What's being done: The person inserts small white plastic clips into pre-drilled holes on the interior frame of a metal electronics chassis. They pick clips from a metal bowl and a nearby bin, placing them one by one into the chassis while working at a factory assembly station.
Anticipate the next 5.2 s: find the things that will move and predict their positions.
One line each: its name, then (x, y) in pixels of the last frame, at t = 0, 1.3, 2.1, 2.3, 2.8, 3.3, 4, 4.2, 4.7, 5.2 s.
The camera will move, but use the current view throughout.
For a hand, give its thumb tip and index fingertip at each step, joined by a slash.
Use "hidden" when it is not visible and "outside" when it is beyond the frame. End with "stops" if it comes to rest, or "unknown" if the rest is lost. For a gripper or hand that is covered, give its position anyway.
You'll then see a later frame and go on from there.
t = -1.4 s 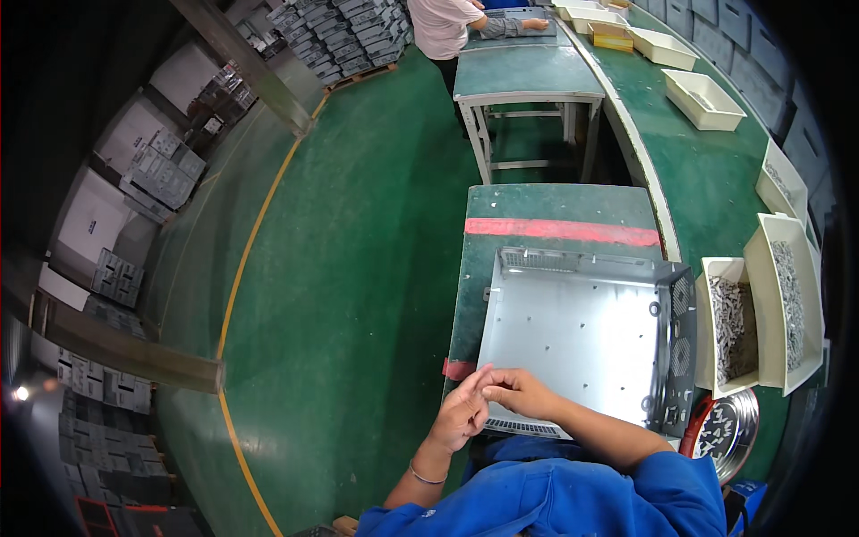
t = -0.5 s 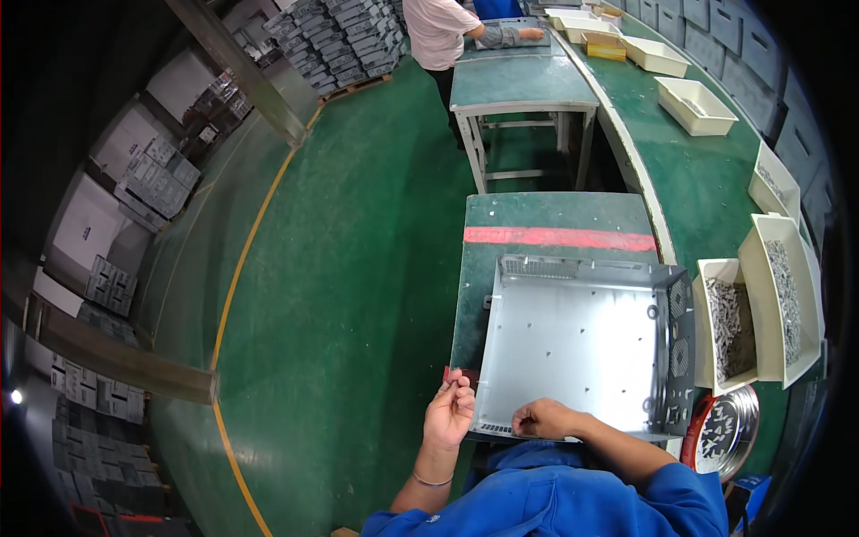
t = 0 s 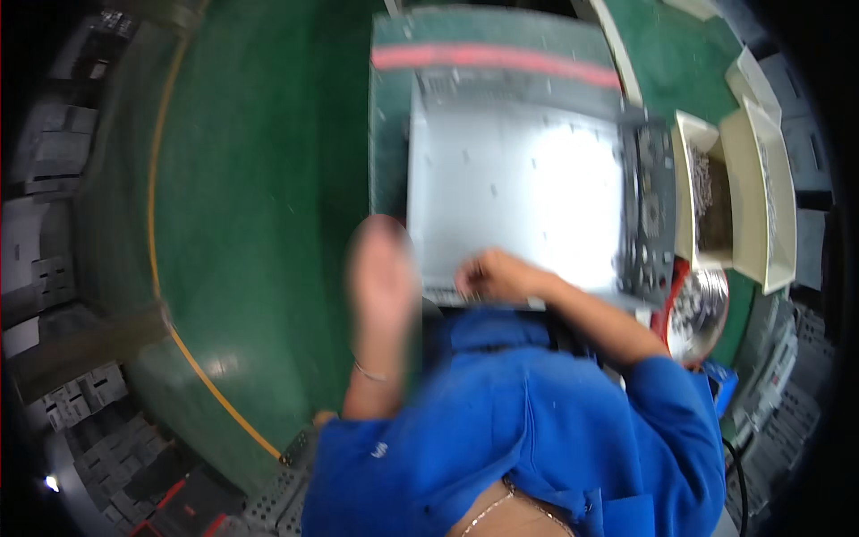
first handful of small white plastic clips: hidden (390, 261) (376, 281) (374, 286) (367, 296) (369, 313) (379, 316) hidden hidden hidden
small white plastic clip: hidden hidden (416, 269) (441, 276) hidden hidden hidden hidden hidden hidden
left hand: (367, 235)/(383, 242) (369, 257)/(394, 254) (404, 264)/(416, 232) (403, 270)/(417, 242) (356, 279)/(366, 264) (357, 292)/(364, 277) (358, 292)/(372, 280) (367, 292)/(376, 283) (368, 277)/(374, 265) (355, 265)/(369, 265)
right hand: (474, 290)/(469, 291) (448, 296)/(457, 290) (422, 273)/(416, 270) (448, 269)/(447, 269) (441, 258)/(440, 258) (435, 267)/(438, 262) (439, 268)/(433, 265) (445, 272)/(444, 267) (427, 274)/(431, 265) (422, 276)/(425, 267)

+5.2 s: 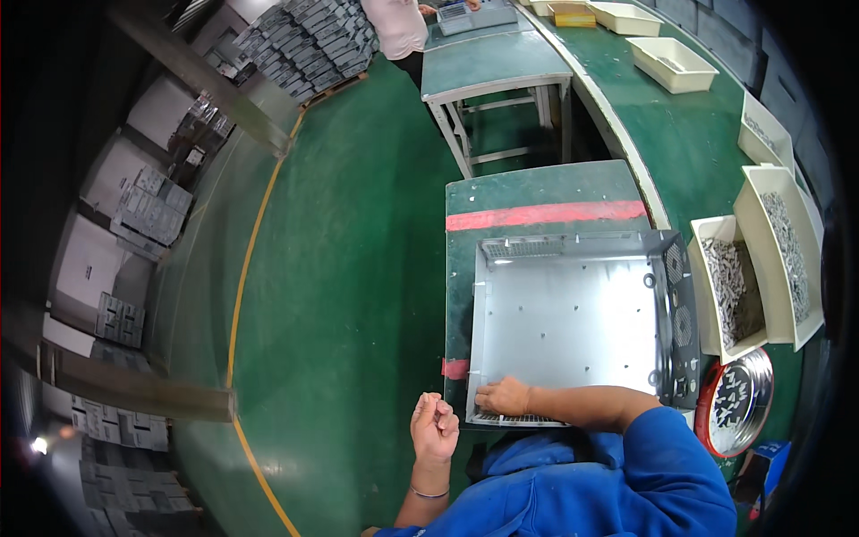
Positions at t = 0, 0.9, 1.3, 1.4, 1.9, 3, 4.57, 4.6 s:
first handful of small white plastic clips: hidden (489, 398) (465, 401) (465, 402) (467, 401) hidden (542, 384) (542, 384)
left hand: (424, 396)/(434, 397) (478, 371)/(495, 377) (453, 370)/(473, 371) (453, 372)/(472, 372) (456, 373)/(474, 372) (536, 372)/(528, 339) (536, 373)/(549, 367) (535, 372)/(548, 367)
right hand: (482, 410)/(485, 403) (507, 376)/(506, 372) (552, 405)/(551, 400) (551, 405)/(550, 400) (546, 408)/(553, 402) (537, 380)/(532, 369) (575, 418)/(587, 421) (575, 419)/(588, 422)

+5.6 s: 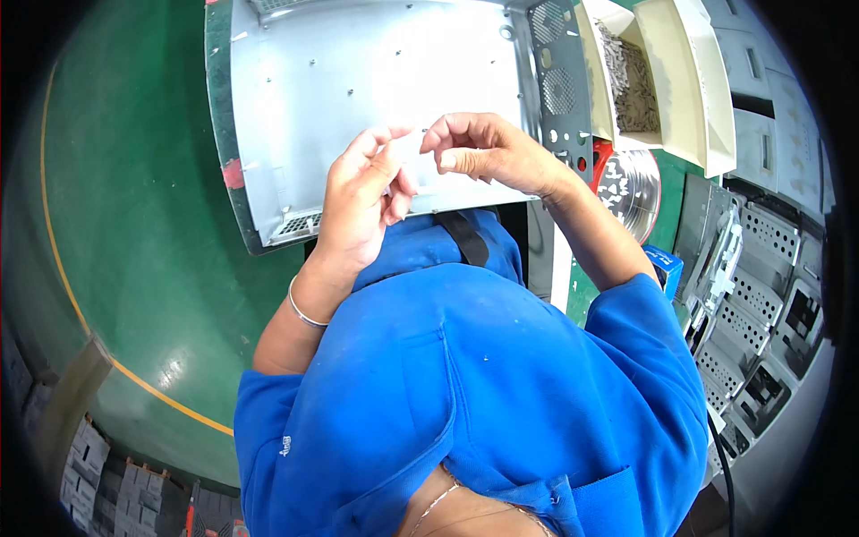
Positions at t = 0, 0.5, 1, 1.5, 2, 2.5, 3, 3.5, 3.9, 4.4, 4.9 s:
first handful of small white plastic clips: hidden hidden (428, 145) hidden hidden hidden (457, 130) hidden hidden hidden hidden
small white plastic clip: hidden (489, 146) (531, 194) hidden hidden hidden hidden hidden hidden hidden hidden
small white plastic clip: hidden hidden hidden hidden hidden (519, 144) (561, 187) hidden hidden hidden hidden
small white plastic clip: hidden hidden hidden hidden hidden hidden hidden hidden hidden (467, 146) (483, 119)
left hand: (397, 140)/(414, 131) (477, 141)/(484, 138) (444, 141)/(452, 127) (450, 130)/(452, 125) (466, 133)/(468, 129) (519, 121)/(518, 113) (470, 126)/(482, 111) (466, 102)/(476, 109) (452, 104)/(469, 100) (474, 155)/(475, 112) (461, 136)/(455, 94)
right hand: (438, 169)/(437, 169) (505, 143)/(501, 147) (538, 191)/(535, 188) (523, 196)/(536, 193) (526, 188)/(528, 171) (532, 144)/(533, 146) (568, 189)/(563, 184) (558, 190)/(562, 187) (551, 193)/(560, 189) (477, 143)/(465, 149) (493, 119)/(483, 124)

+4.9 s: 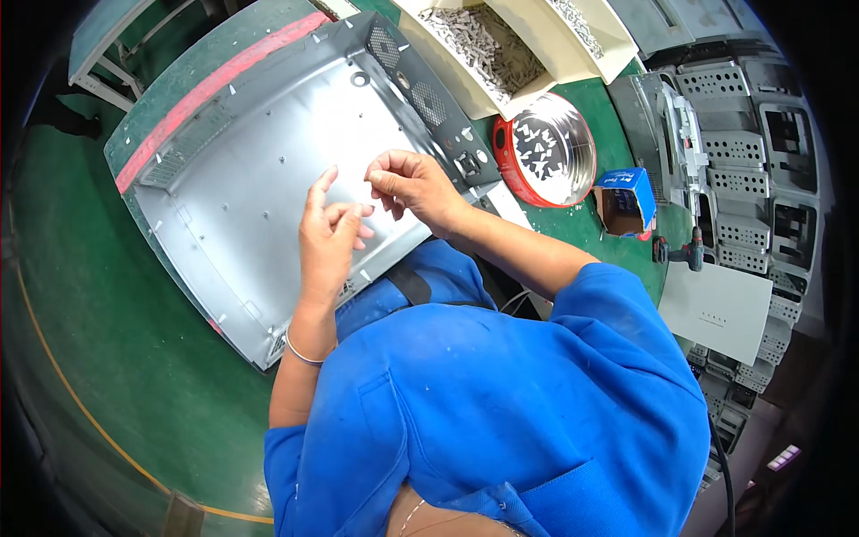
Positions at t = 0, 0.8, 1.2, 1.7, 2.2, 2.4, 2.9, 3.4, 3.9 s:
small white plastic clip: (366, 183) (353, 190) (510, 120) (446, 133) hidden hidden hidden hidden hidden
left hand: (358, 208)/(336, 173) (318, 203)/(317, 186) (321, 203)/(323, 189) (328, 204)/(329, 191) unknown
right hand: (373, 178)/(369, 185) (362, 192)/(356, 188) (513, 118)/(510, 116) (457, 136)/(454, 130) (415, 121)/(409, 120) (416, 120)/(409, 120) (412, 120)/(415, 119) (401, 119)/(412, 115) (415, 108)/(419, 107)

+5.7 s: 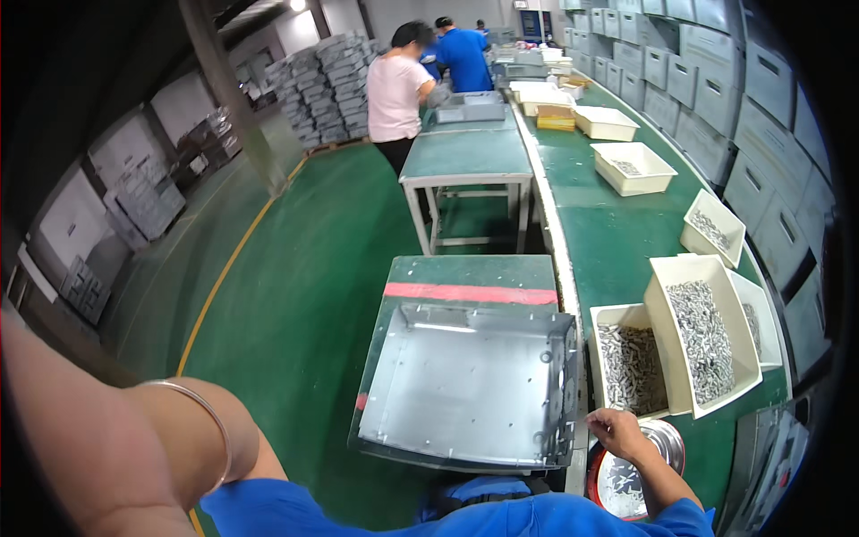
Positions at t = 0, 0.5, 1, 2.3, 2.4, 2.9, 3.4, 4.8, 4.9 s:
second handful of small white plastic clips: hidden hidden hidden hidden hidden (644, 463) (633, 438) (454, 400) (454, 407)
right hand: (593, 428)/(591, 424) (611, 444)/(610, 439) (639, 455)/(640, 450) (615, 470)/(616, 473) (626, 463)/(624, 468) (657, 453)/(653, 448) (642, 421)/(638, 430) (466, 400)/(469, 409) (464, 408)/(464, 415)

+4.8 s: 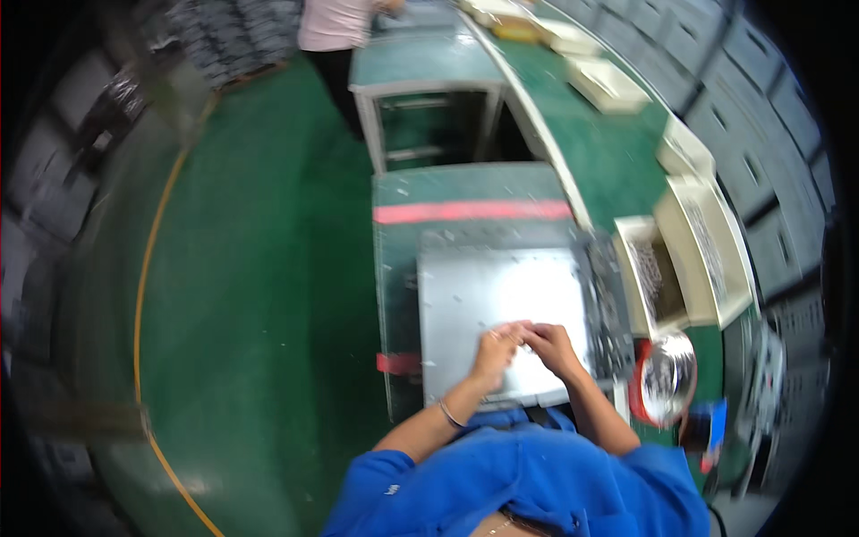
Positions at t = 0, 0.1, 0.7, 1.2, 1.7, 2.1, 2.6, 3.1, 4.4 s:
second handful of small white plastic clips: (507, 334) (512, 343) hidden hidden (492, 351) hidden hidden hidden (496, 359)
small white plastic clip: hidden hidden hidden hidden hidden hidden (507, 331) (577, 253) hidden
left hand: (522, 328)/(529, 326) (524, 334)/(530, 334) (493, 326)/(508, 327) (493, 333)/(501, 327) (493, 330)/(507, 328) (499, 333)/(503, 323) (503, 333)/(510, 326) (500, 338)/(506, 338) (499, 337)/(507, 334)
right hand: (522, 332)/(521, 340) (521, 341)/(519, 348) (557, 306)/(552, 299) (573, 299)/(571, 296) (566, 295)/(571, 297) (553, 293)/(558, 295) (515, 331)/(517, 333) (584, 254)/(581, 252) (573, 253)/(581, 255)

